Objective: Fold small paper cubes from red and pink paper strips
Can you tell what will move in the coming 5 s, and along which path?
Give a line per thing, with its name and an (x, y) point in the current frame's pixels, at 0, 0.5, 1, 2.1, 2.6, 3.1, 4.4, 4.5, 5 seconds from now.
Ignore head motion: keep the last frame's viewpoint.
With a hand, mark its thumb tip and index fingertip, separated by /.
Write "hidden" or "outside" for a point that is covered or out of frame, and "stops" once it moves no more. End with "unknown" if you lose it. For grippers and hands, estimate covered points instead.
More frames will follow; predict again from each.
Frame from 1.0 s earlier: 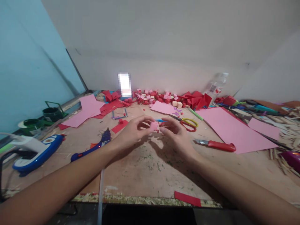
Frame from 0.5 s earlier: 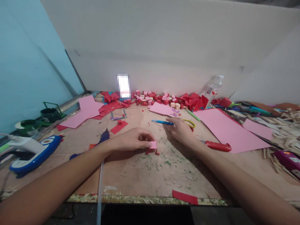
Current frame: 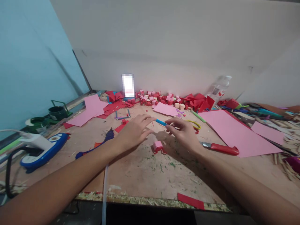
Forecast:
small pink and red paper cube: (158, 146) (158, 146) (158, 146) (156, 145) (154, 137) stops
blue pen: (165, 124) (170, 130) (172, 131) (177, 129) (173, 135) stops
left hand: (153, 130)/(157, 122) (157, 133)/(158, 135) (159, 136)/(159, 142) (157, 149)/(156, 145) (153, 141)/(155, 138) (154, 143)/(158, 140) stops
right hand: (167, 126)/(165, 125) (165, 126)/(163, 127) (163, 129)/(163, 132) (168, 127)/(168, 127) (161, 135)/(162, 134) (159, 137)/(160, 138) stops

